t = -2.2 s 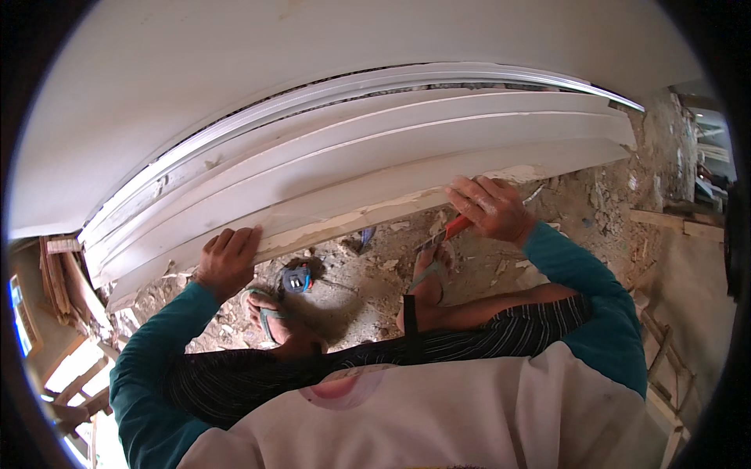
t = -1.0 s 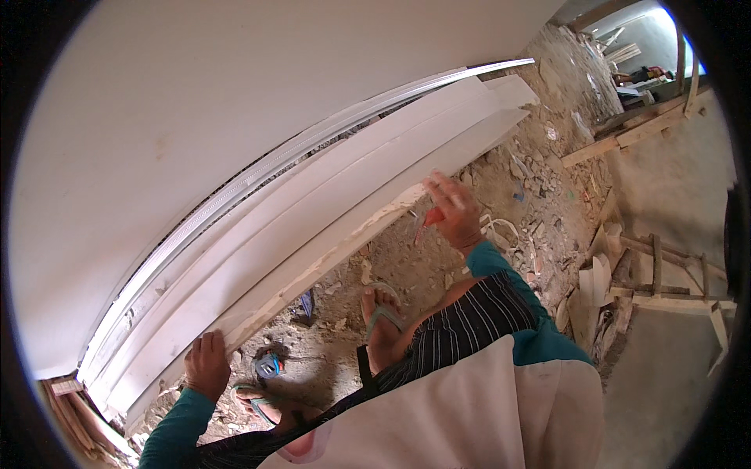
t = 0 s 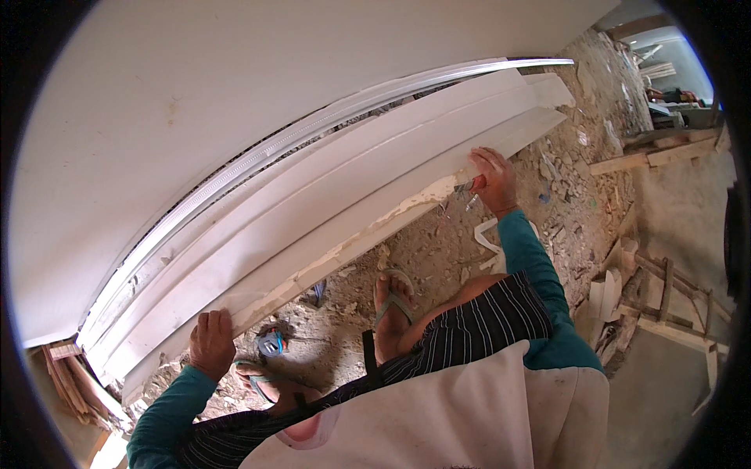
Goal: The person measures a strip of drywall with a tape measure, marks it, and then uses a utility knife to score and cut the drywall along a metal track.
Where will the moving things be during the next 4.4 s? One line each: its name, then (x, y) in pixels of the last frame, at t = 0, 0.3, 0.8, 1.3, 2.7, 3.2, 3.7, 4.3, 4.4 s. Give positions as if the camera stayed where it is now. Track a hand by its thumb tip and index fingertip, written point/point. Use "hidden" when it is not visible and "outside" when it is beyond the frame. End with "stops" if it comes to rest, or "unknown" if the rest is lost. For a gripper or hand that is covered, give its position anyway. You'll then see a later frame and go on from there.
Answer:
red utility knife: (475, 184) (468, 158) (462, 133) (457, 129) (479, 135) (451, 97) (393, 93) (267, 167) (266, 168)
long brown-backed drywall strip: (340, 234) (318, 222) (309, 219) (290, 230) (253, 264) (251, 217) (223, 232) (177, 273) (176, 274)
left hand: (224, 329)/(222, 311) (205, 313)/(207, 294) (206, 287)/(205, 278) (202, 285)/(203, 273) (162, 331)/(158, 318) (146, 294)/(142, 279) (161, 284)/(156, 271) (123, 309)/(113, 275) (121, 315)/(111, 281)
right hand: (474, 178)/(472, 154) (465, 153)/(463, 134) (460, 130)/(457, 123) (461, 129)/(453, 116) (485, 129)/(476, 116) (455, 96)/(449, 88) (387, 91)/(371, 69) (278, 169)/(270, 161) (277, 168)/(270, 162)

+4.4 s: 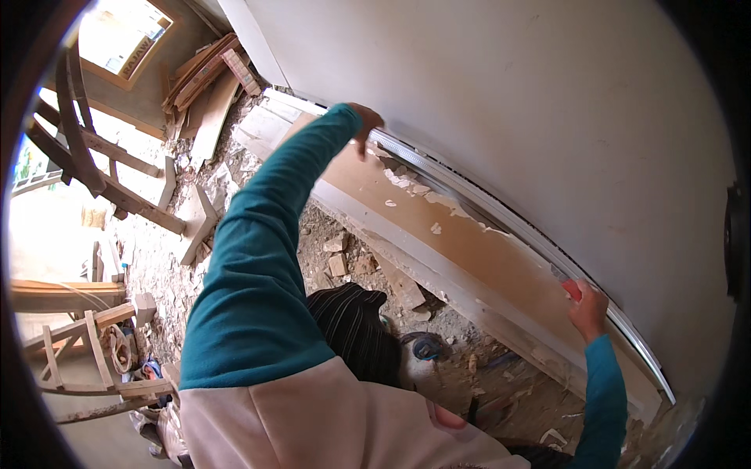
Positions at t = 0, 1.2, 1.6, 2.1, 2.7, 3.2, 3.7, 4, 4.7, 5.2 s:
red utility knife: (570, 287) (572, 289) (573, 291) (570, 285) (569, 291) (580, 270) (389, 137) (366, 124) (379, 101) (382, 112)
long brown-backed drywall strip: (455, 234) (448, 241) (448, 237) (452, 242) (454, 240) (450, 235) (415, 213) (413, 207) (420, 178) (435, 177)
left hand: (359, 161)/(382, 135) (333, 162)/(347, 146) (333, 163)/(344, 145) (334, 161)/(341, 149) (336, 158)/(339, 147) (316, 159)/(297, 151) (321, 161)/(291, 156) (307, 157)/(295, 155) (314, 120)/(310, 117) (333, 119)/(328, 120)
right hand: (573, 296)/(576, 289) (574, 297)/(575, 290) (575, 298)/(575, 289) (572, 294)/(574, 285) (574, 301)/(576, 284) (585, 275)/(583, 252) (384, 152)/(390, 137) (362, 141)/(370, 128) (382, 119)/(384, 106) (388, 119)/(389, 107)

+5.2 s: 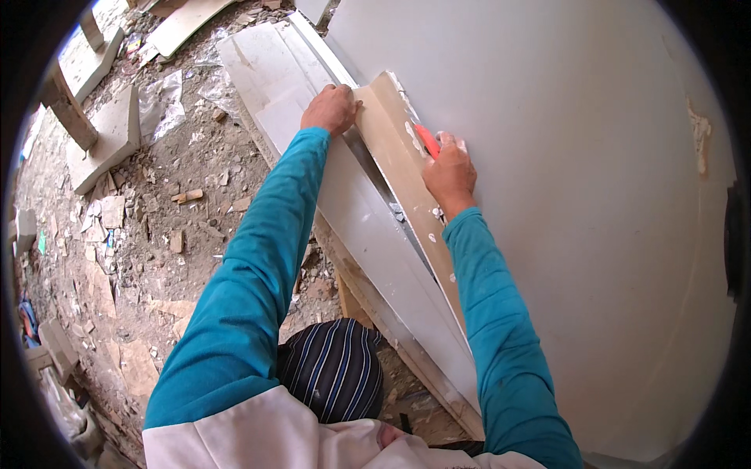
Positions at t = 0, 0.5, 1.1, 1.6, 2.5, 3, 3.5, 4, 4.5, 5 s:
red utility knife: (427, 141) (390, 104) (392, 108) (444, 209) (485, 285) (478, 272) (494, 296) (504, 349) (507, 348) (513, 344)
long brown-backed drywall strip: (439, 234) (436, 238) (440, 249) (443, 252) (444, 266) (440, 267) (455, 287) (466, 307) (468, 310) (471, 302)
left hand: (357, 102)/(346, 96) (361, 103)/(348, 99) (360, 98)/(347, 96) (356, 101)/(343, 100) (355, 101)/(341, 95) (351, 99)/(353, 82) (417, 273)/(452, 239) (415, 263)/(446, 225) (409, 253)/(443, 218) (416, 252)/(441, 222)
right hand: (431, 154)/(437, 140) (383, 113)/(393, 106) (392, 122)/(401, 122) (442, 220)/(449, 216) (480, 288)/(484, 286) (471, 278)/(480, 273) (482, 298)/(494, 296) (500, 348)/(507, 345) (500, 349)/(507, 351) (510, 342)/(514, 345)

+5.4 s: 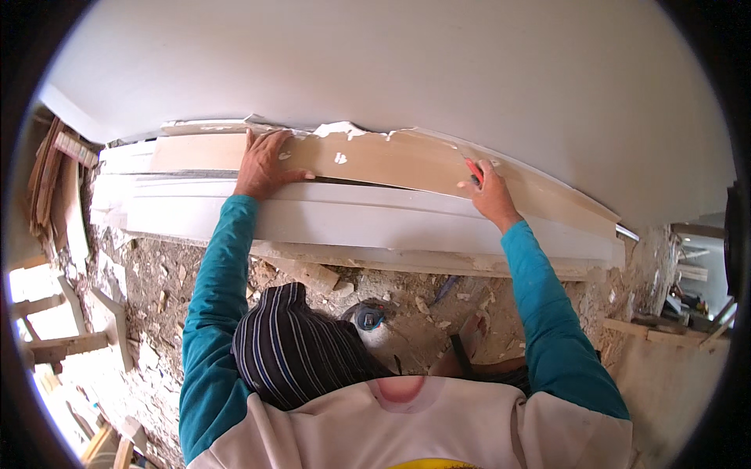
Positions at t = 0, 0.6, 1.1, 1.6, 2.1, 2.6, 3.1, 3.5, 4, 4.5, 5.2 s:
red utility knife: (474, 170) (344, 147) (331, 144) (352, 148) (404, 157) (464, 171) (499, 181) (515, 185) (514, 186) (571, 208) (605, 228)
long brown-backed drywall strip: (381, 161) (373, 164) (370, 164) (378, 163) (382, 162) (392, 163) (394, 162) (379, 157) (440, 170) (449, 175) (468, 178)
left hand: (307, 176)/(291, 131) (305, 177)/(284, 142) (305, 177)/(281, 144) (301, 176)/(279, 144) (298, 178)/(278, 145) (293, 177)/(276, 145) (284, 178)/(269, 141) (282, 174)/(280, 139) (411, 186)/(428, 167) (402, 187)/(413, 167) (385, 186)/(394, 161)
right hand: (466, 176)/(474, 166) (346, 156)/(354, 140) (339, 155)/(345, 142) (365, 157)/(371, 149) (416, 168)/(422, 163) (472, 180)/(477, 173) (507, 188)/(509, 182) (521, 194)/(522, 185) (521, 200)/(522, 193) (576, 216)/(577, 212) (608, 224)/(605, 222)

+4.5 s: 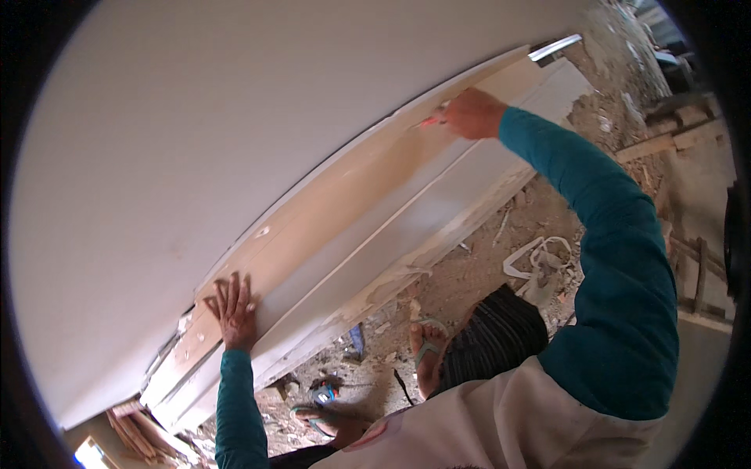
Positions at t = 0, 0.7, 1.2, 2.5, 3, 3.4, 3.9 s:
red utility knife: (431, 121) (523, 72) (520, 72) (458, 111) (331, 192) (304, 223) (293, 224)
long brown-backed drywall strip: (282, 240) (320, 196) (323, 201) (300, 229) (260, 270) (240, 292) (234, 297)
left hand: (252, 303)/(244, 280) (243, 313)/(231, 290) (243, 314)/(232, 293) (258, 294)/(244, 307) (263, 292)/(252, 299) (268, 291)/(253, 293) (249, 314)/(227, 303)
right hand: (447, 123)/(445, 114) (521, 65)/(517, 65) (521, 64)/(517, 66) (458, 113)/(460, 115) (323, 179)/(323, 183) (314, 238)/(316, 232) (309, 246)/(296, 207)

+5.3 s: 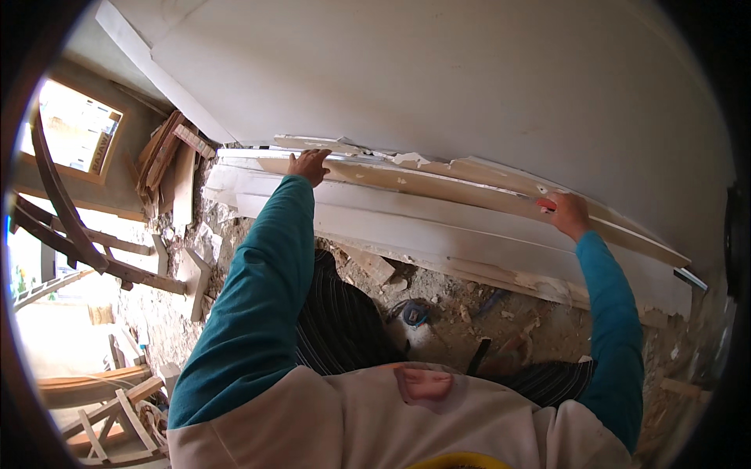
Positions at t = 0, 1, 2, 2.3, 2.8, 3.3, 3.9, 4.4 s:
red utility knife: (547, 204) (375, 161) (380, 169) (344, 163) (350, 163) (353, 163) (382, 166) (408, 169)
long brown-backed drywall strip: (434, 186) (373, 183) (383, 187) (379, 183) (380, 182) (379, 182) (387, 184) (400, 186)
left hand: (327, 171)/(328, 152) (328, 179)/(318, 163) (327, 184)/(318, 172) stops
right hand: (543, 209)/(547, 203) (370, 167)/(375, 160) (374, 173)/(376, 168) (344, 169)/(347, 164) (351, 165)/(352, 161) (354, 165)/(354, 161) (379, 173)/(381, 165) (403, 175)/(406, 168)

